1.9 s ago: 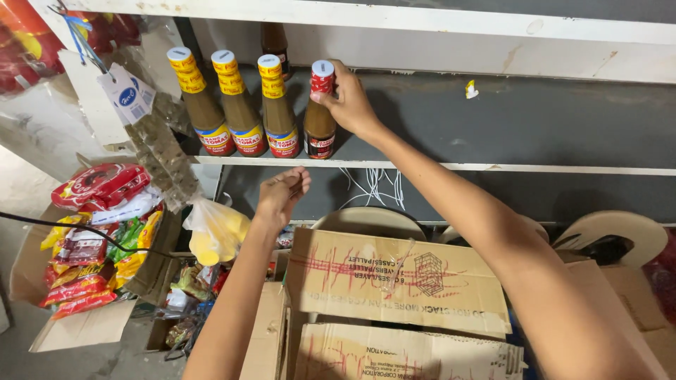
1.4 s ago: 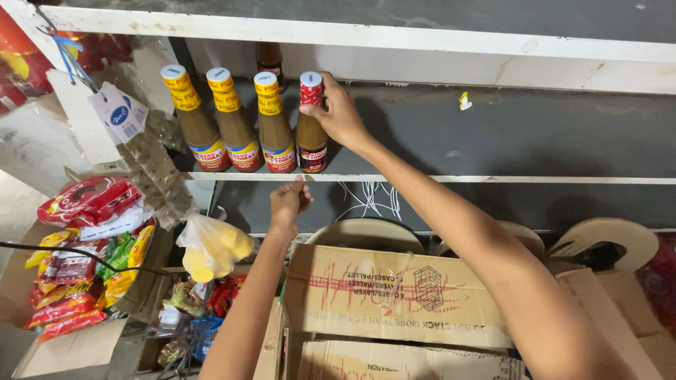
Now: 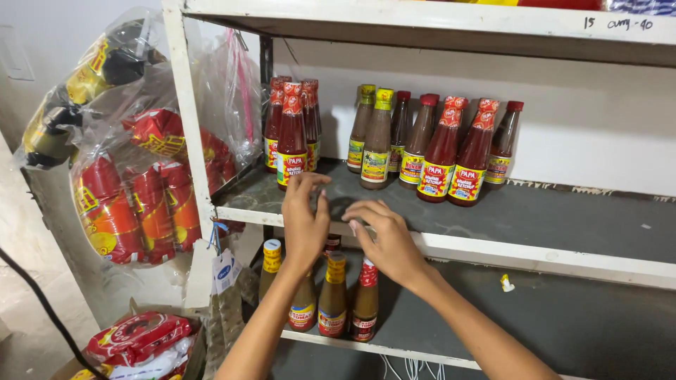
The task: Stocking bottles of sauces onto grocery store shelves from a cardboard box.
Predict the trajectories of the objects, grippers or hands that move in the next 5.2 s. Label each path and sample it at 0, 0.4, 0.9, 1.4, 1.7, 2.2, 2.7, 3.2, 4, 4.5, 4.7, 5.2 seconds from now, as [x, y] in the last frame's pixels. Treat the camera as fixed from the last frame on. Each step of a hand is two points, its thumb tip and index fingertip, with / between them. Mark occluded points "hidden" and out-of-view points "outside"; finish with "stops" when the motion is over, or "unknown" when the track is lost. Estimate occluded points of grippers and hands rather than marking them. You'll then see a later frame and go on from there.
Papa banana ketchup bottle: [292, 137] [292, 137] [297, 138] [335, 145] [401, 152] [551, 286] [516, 317] [462, 304] [418, 296] [409, 295] [410, 296] [414, 289]
left hand: [321, 194]/[324, 179] [299, 182]/[282, 155] [307, 187]/[277, 157] [323, 183]/[303, 160] [358, 201]/[350, 182] [512, 335]/[507, 319] [500, 357]/[486, 329] [449, 353]/[441, 328] [419, 350]/[401, 323] [414, 351]/[392, 324] [418, 349]/[393, 318] [427, 308]/[418, 286]
right hand: [354, 227]/[349, 218] [341, 203]/[340, 187] [284, 109]/[306, 96] [336, 129]/[348, 109] [410, 135]/[423, 110] [589, 282]/[593, 242] [536, 311]/[539, 286] [469, 291]/[476, 271] [413, 278]/[428, 259] [406, 280]/[419, 260] [406, 283]/[414, 259] [436, 310]/[439, 286]

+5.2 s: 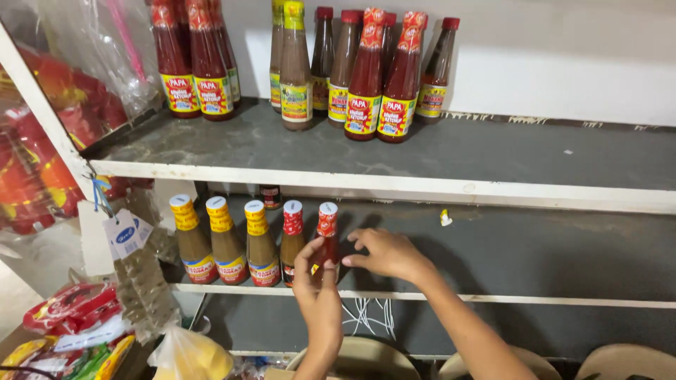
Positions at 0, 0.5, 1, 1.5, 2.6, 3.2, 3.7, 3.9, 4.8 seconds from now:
Papa banana ketchup bottle: [401, 81] [401, 81] [401, 80] [416, 85] [475, 111] [506, 217] [424, 264] [403, 262] [369, 246]
left hand: [331, 263]/[321, 241] [390, 120]/[385, 101] [393, 122]/[389, 108] [396, 126]/[389, 108] [417, 152]/[430, 156] [451, 261]/[469, 263] [391, 289]/[398, 286] [373, 284]/[379, 277] [358, 294]/[352, 283]
right hand: [346, 263]/[354, 236] [413, 96]/[415, 86] [395, 53]/[416, 40] [413, 62]/[436, 35] [519, 71]/[537, 52] [514, 208]/[534, 163] [427, 268]/[444, 234] [407, 266]/[422, 237] [366, 241]/[375, 213]

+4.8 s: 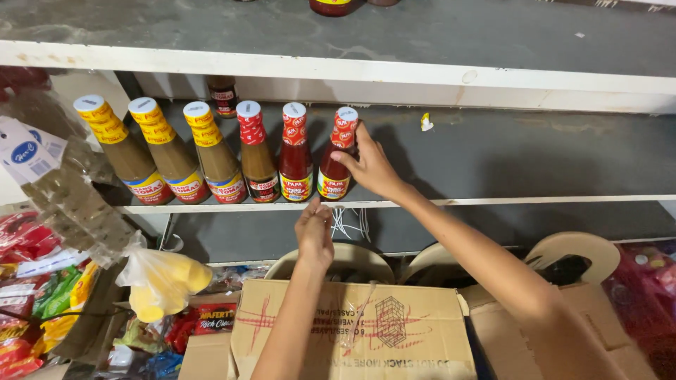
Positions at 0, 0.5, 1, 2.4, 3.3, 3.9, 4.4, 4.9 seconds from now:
Papa banana ketchup bottle: [334, 5] [334, 5] [334, 5] [334, 5] outside outside outside [476, 182]
left hand: [326, 210]/[320, 199] [329, 209]/[315, 180] [333, 214]/[316, 183] outside outside [355, 4]/outside [415, 72]/[438, 85] [417, 210]/[440, 215]
right hand: [334, 153]/[344, 119] [336, 190]/[343, 165] [328, 192]/[336, 165] outside outside outside outside [488, 170]/[509, 125]

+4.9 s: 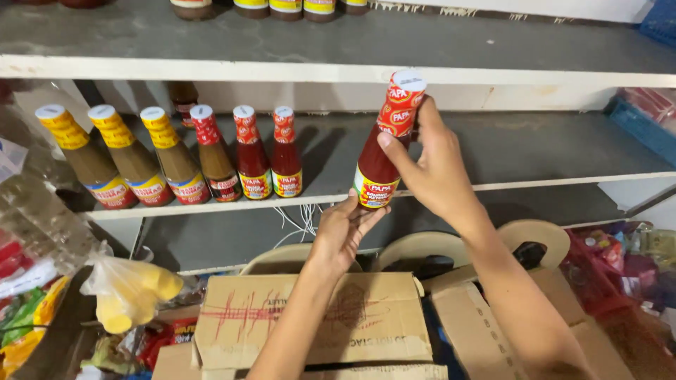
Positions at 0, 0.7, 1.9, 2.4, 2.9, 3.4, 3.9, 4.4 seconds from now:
Papa banana ketchup bottle: [384, 150] [343, 172] [321, 154] [317, 155] [307, 156] stops
left hand: [352, 187]/[374, 193] [322, 196]/[328, 191] [329, 200]/[303, 190] [329, 202]/[302, 189] [298, 188]/[297, 175] [159, 76]/[166, 77] outside outside
right hand: [383, 133]/[396, 96] [346, 173]/[356, 146] [316, 140]/[329, 116] [310, 143]/[325, 121] [308, 168]/[319, 144] [196, 85]/[190, 37] outside outside

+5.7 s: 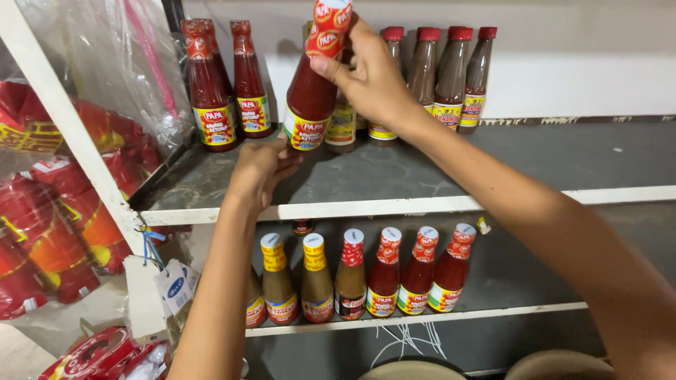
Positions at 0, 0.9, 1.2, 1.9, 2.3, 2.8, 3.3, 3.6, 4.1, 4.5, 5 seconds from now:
Papa banana ketchup bottle: [315, 84] [562, 187] [661, 243] [572, 276] [529, 275] [498, 260] [486, 256] [485, 255] [495, 259] [481, 253] [481, 253]
left hand: [284, 134]/[293, 143] [491, 246]/[501, 245] [573, 297]/[564, 296] [529, 307]/[518, 300] [509, 298]/[489, 280] [485, 297]/[474, 284] [482, 303]/[475, 291] [482, 303]/[470, 290] [481, 316]/[476, 302] [481, 303]/[476, 283] [370, 244]/[365, 224]
right hand: [314, 63]/[318, 27] [587, 180]/[625, 104] [671, 263]/outside [589, 285]/[603, 241] [543, 283]/[552, 247] [503, 262]/[516, 225] [485, 257]/[493, 222] [483, 257]/[490, 223] [496, 282]/[504, 242] [544, 314]/[528, 290] [468, 288]/[452, 262]

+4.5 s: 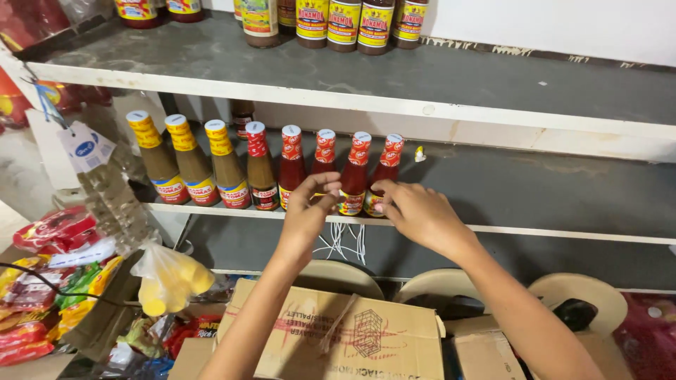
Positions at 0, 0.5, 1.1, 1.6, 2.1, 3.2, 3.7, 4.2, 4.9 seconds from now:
Papa banana ketchup bottle: [137, 11] [137, 11] [137, 11] outside outside outside outside [443, 71] [438, 163]
left hand: [334, 195]/[337, 179] [211, 117]/[210, 98] outside outside [105, 2]/[119, 1] outside [228, 37]/[244, 39] [390, 136]/[396, 133] [415, 197]/[414, 191]
right hand: [379, 208]/[378, 189] [269, 155]/[265, 133] outside outside outside outside unknown

